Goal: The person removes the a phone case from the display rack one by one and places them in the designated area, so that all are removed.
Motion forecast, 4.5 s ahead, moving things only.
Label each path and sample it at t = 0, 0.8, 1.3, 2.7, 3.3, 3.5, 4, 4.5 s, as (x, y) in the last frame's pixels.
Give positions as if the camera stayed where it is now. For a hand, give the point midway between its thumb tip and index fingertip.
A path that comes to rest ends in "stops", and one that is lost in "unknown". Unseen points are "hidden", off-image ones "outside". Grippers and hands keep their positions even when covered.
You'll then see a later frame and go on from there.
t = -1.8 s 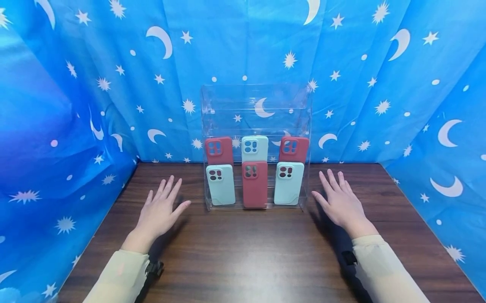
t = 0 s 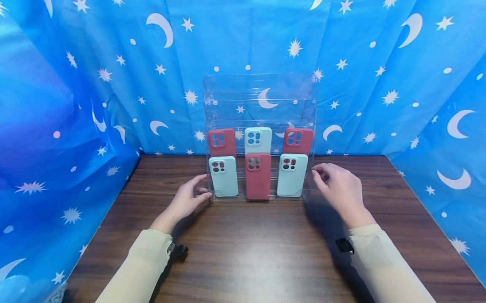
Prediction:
mint green phone case: (292, 175) (292, 175) (292, 176) (290, 174) (252, 206) (239, 218) (224, 240) (220, 252)
right hand: (318, 170) (310, 158) (309, 159) (308, 162) (275, 183) (261, 194) (241, 212) (236, 222)

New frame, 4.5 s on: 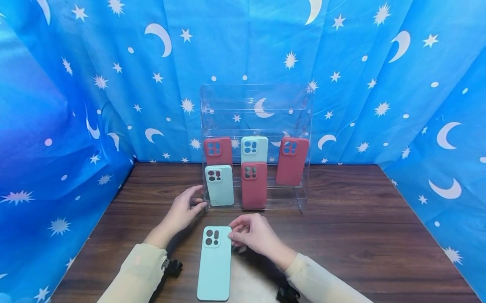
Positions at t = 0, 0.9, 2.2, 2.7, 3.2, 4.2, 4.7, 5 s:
mint green phone case: (215, 263) (215, 272) stops
right hand: (232, 231) (233, 239) (240, 231) (250, 204) (261, 185) (268, 166) stops

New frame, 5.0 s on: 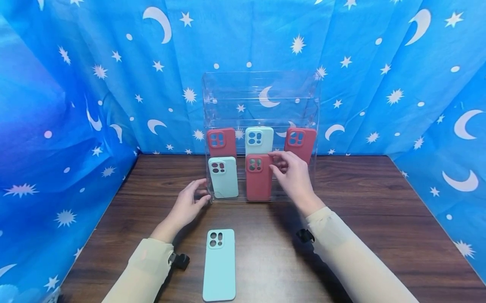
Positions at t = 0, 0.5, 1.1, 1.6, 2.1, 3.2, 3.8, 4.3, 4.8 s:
red phone case: (259, 178) (259, 178) (259, 178) (257, 178) (255, 176) (248, 221) (254, 242) (250, 255) (250, 259)
right hand: (273, 160) (273, 161) (274, 162) (272, 165) (272, 164) (266, 194) (265, 212) (262, 225) (263, 228)

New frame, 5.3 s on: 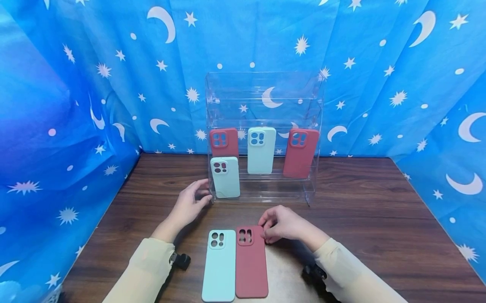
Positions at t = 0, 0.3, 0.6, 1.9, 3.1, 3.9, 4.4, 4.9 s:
right hand: (264, 230) (265, 230) (264, 228) (256, 205) (241, 164) stops

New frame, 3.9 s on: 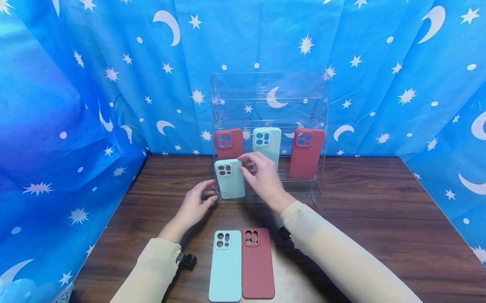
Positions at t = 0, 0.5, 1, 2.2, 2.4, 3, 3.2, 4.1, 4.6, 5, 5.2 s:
mint green phone case: (230, 179) (230, 179) (231, 179) (243, 188) (248, 190) (268, 205) (276, 212) (290, 250) (290, 256) (289, 261) (289, 260)
right hand: (242, 164) (243, 165) (245, 166) (261, 174) (265, 176) (288, 186) (297, 191) (302, 219) (300, 226) stops

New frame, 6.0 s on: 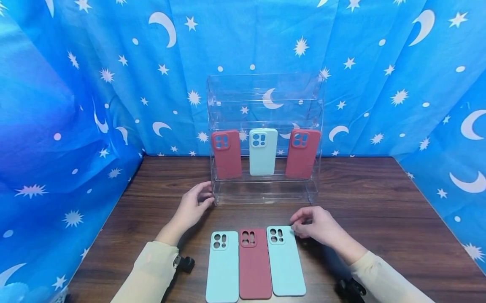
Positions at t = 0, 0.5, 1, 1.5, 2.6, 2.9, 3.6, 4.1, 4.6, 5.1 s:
right hand: (295, 225) (298, 211) (302, 182) (313, 154) (321, 134) (321, 135) (321, 137) (322, 137) (326, 140) (333, 146)

